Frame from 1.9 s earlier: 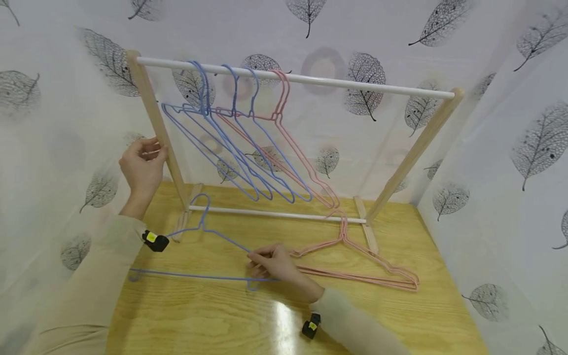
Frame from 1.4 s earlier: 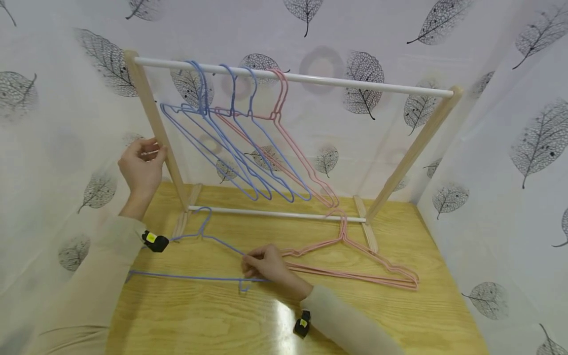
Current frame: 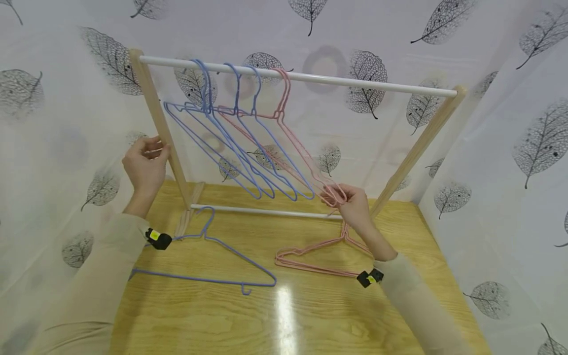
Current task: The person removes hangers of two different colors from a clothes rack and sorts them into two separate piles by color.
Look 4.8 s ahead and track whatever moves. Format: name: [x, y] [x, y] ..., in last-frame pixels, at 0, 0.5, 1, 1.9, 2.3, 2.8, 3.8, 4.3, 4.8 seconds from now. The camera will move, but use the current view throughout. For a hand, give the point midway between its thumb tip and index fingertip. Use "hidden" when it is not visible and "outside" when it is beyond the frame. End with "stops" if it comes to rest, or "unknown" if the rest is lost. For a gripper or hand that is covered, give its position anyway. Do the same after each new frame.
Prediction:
pink wire hanger: [283, 142] [283, 142] [283, 142] [282, 142] [287, 140] [296, 136] [348, 163] [356, 192] [351, 226]
right hand: [324, 190] [340, 162] [326, 162] [311, 172] [321, 166] [337, 163] [390, 195] [404, 222] [394, 245]

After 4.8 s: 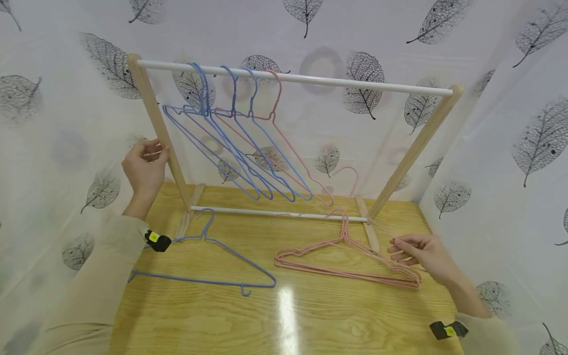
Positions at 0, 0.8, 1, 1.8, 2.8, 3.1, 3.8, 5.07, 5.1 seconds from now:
pink wire hanger: [349, 226] [344, 255] [344, 256] [342, 267] stops
pink wire hanger: [273, 144] [273, 144] [273, 144] [273, 144] [273, 144] [273, 144] [274, 144] [285, 140] [286, 140]
right hand: [393, 245] [392, 261] [392, 262] [390, 242] [345, 195] [332, 185] [306, 174] [317, 170] [319, 170]

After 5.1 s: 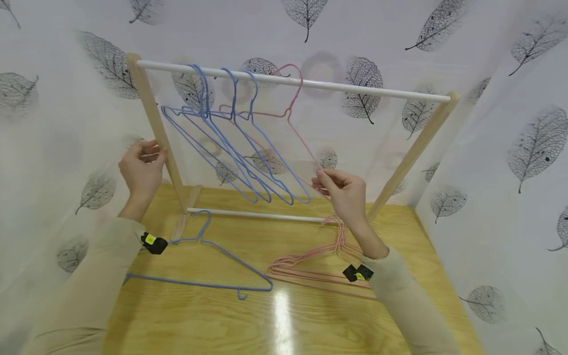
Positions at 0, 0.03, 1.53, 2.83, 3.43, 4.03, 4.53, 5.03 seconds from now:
pink wire hanger: [285, 143] [286, 143] [345, 185] [341, 262] [344, 264] stops
right hand: [316, 174] [318, 173] [383, 220] [386, 268] [389, 272] [396, 258] [375, 236] [345, 212]

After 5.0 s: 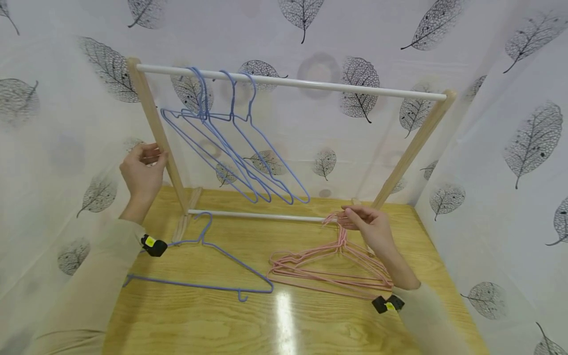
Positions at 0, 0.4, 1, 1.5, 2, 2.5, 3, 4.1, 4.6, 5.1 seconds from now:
light blue wire hanger: [252, 144] [252, 144] [252, 144] [252, 144] [257, 139] [269, 135] [292, 148] [304, 204] [279, 224] [244, 238]
right hand: [343, 211] [321, 196] [291, 175] [278, 170] [286, 164] [305, 163] [331, 178] [341, 228] [312, 240] [279, 248]

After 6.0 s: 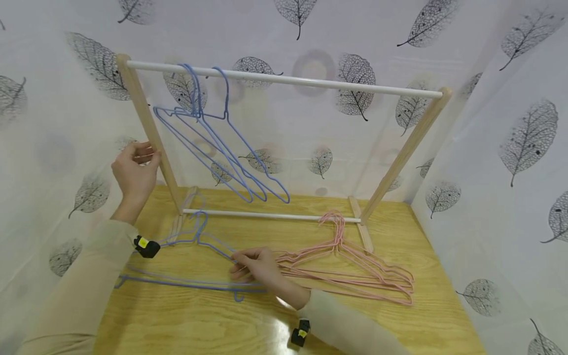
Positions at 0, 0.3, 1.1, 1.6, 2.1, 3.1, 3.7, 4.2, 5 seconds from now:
blue wire hanger: [230, 142] [230, 142] [230, 142] [230, 142] [230, 142] [229, 141] [229, 138] [238, 135] [270, 150]
right hand: [230, 258] [228, 260] [238, 258] [264, 221] [286, 187] [264, 177] [264, 172] [277, 166] [310, 182]

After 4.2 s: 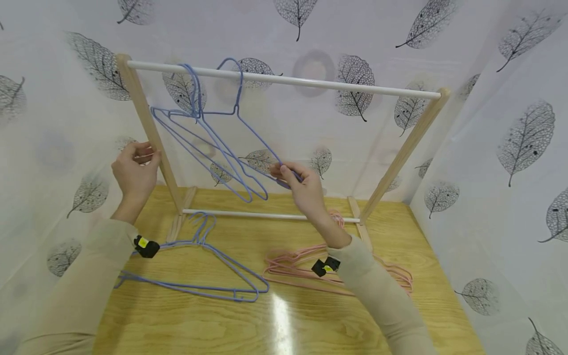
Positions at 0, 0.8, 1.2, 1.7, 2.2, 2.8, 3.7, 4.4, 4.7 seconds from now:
blue wire hanger: [238, 135] [269, 151] [284, 154] [296, 147] [290, 182] [249, 233] [198, 261] [198, 267] [199, 269]
right hand: [277, 167] [310, 182] [324, 186] [338, 186] [335, 216] [290, 250] [241, 270] [243, 273] [247, 265]

